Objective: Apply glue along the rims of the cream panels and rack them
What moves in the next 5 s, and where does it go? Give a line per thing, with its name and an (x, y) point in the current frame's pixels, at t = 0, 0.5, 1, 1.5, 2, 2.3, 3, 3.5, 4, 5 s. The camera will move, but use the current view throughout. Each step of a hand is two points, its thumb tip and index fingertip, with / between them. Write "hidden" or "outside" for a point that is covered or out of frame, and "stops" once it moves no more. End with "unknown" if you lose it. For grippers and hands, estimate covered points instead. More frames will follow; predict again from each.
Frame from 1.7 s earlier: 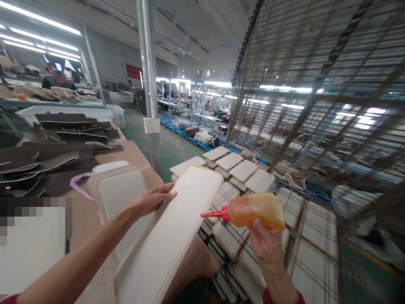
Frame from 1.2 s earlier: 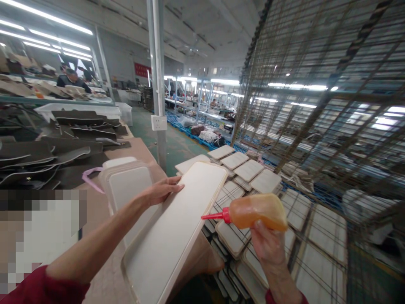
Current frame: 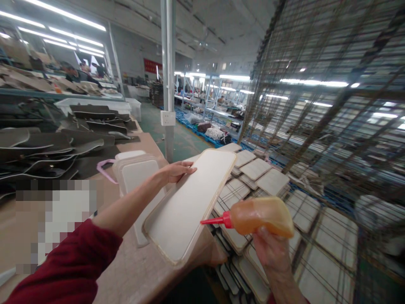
glue bottle with red nozzle: (257, 217) (254, 220) (248, 224) (278, 197) (268, 190) (249, 224) (277, 218) (323, 188) (303, 179) (282, 202)
cream rounded panel: (191, 203) (193, 197) (192, 192) (193, 203) (205, 210) (211, 207) (220, 205) (207, 201) (208, 202) (210, 204)
left hand: (199, 171)/(202, 168) (200, 169)/(203, 166) (199, 165)/(200, 162) (202, 174)/(201, 168) (209, 186)/(214, 174) (209, 188)/(214, 171) (215, 190)/(220, 174) (198, 184)/(218, 176) unknown
right hand: (257, 223)/(264, 209) (254, 226)/(262, 215) (247, 232)/(255, 212) (281, 198)/(285, 191) (268, 191)/(278, 185) (247, 233)/(258, 212) (275, 227)/(288, 211) (330, 193)/(328, 184) (303, 184)/(313, 164) (280, 204)/(298, 199)

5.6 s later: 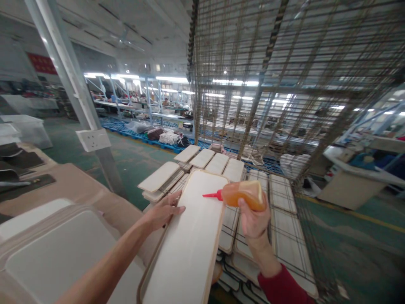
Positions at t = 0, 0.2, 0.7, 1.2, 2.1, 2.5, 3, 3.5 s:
glue bottle with red nozzle: (242, 195) (227, 220) (252, 216) (288, 206) (317, 217) (330, 222) (344, 248) (362, 260)
cream rounded panel: (189, 236) (192, 233) (207, 230) (247, 234) (261, 215) (257, 218) (258, 223) (257, 222)
left hand: (190, 209)/(194, 192) (191, 209)/(194, 191) (203, 205)/(203, 189) (241, 209)/(235, 193) (256, 196)/(253, 187) (251, 202)/(248, 194) (249, 207)/(253, 206) (241, 244)/(235, 241)
right hand: (240, 199)/(253, 189) (225, 226)/(237, 207) (252, 221)/(259, 207) (288, 208)/(295, 200) unknown

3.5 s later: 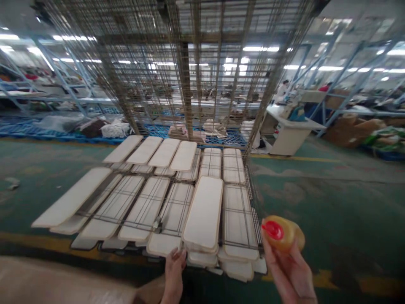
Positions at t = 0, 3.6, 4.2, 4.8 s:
glue bottle with red nozzle: (282, 234) hidden hidden (123, 303)

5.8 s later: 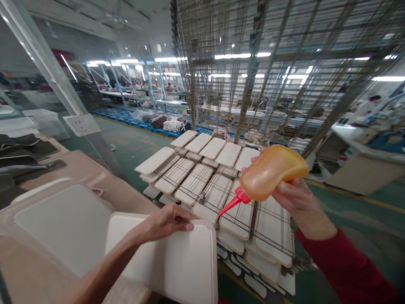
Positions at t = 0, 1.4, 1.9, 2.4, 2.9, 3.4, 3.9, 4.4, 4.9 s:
glue bottle with red nozzle: (269, 173) (195, 182) (194, 179) (197, 180) (184, 183) (155, 190) (131, 198) (116, 204) (123, 203)
cream rounded panel: (168, 258) outside outside (43, 303) outside outside outside outside outside
left hand: (197, 229)/(200, 232) (136, 260)/(148, 257) (128, 246)/(139, 252) (119, 223)/(136, 229) (103, 222)/(117, 231) (74, 227)/(89, 233) (45, 231)/(54, 240) (29, 233)/(43, 237) (24, 229)/(32, 236)
right hand: (277, 182)/(268, 153) (197, 191)/(194, 161) (195, 189)/(194, 158) (196, 188)/(199, 157) (180, 191)/(187, 160) (155, 199)/(157, 182) (130, 207)/(130, 190) (115, 214)/(118, 184) (120, 214)/(127, 183)

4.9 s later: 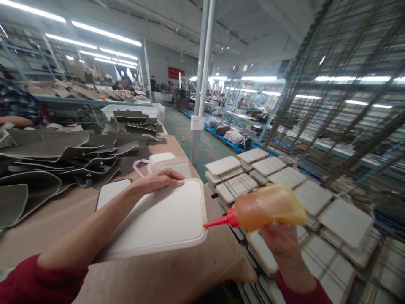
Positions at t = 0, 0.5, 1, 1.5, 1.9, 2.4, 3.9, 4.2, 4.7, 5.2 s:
glue bottle with red nozzle: (266, 209) (274, 213) (275, 205) (273, 197) (271, 195) (269, 198) (270, 213) (270, 216) (268, 220) (268, 222)
cream rounded panel: (155, 220) (157, 224) (166, 226) (173, 221) (174, 225) (171, 230) (177, 226) (180, 219) (183, 205) (183, 198)
left hand: (186, 185)/(186, 191) (184, 181)/(183, 184) (187, 182)/(182, 181) (189, 179)/(182, 180) (188, 178)/(182, 180) (188, 177)/(183, 179) (193, 166)/(189, 168) (191, 162)/(190, 164) (190, 156)/(192, 156) (185, 155)/(189, 156)
right hand: (269, 219)/(266, 191) (274, 219)/(282, 200) (273, 209)/(284, 194) (273, 201)/(284, 187) (270, 200)/(280, 186) (271, 206)/(276, 193) (271, 223)/(273, 200) (271, 227)/(272, 209) (272, 231)/(268, 204) (271, 232)/(267, 202)

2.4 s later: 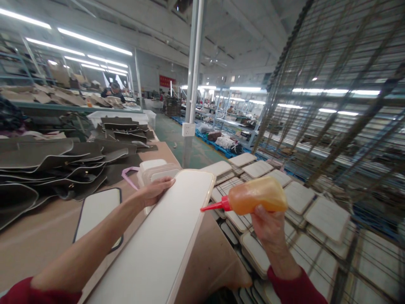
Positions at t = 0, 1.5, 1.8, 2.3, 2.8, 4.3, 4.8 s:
glue bottle with red nozzle: (254, 197) (255, 210) (254, 212) (252, 215) (253, 218) (260, 223) (278, 213)
cream rounded panel: (163, 236) (170, 232) (173, 225) (175, 211) (175, 204) hidden hidden
left hand: (179, 182)/(175, 184) (185, 171)/(181, 173) (183, 167)/(182, 169) (181, 162)/(183, 161) (177, 160)/(180, 161) unknown
right hand: (255, 203)/(260, 191) (255, 218)/(257, 198) (255, 221)/(257, 206) (256, 225)/(253, 202) (255, 226)/(252, 200) (257, 227)/(267, 220) (293, 218)/(278, 206)

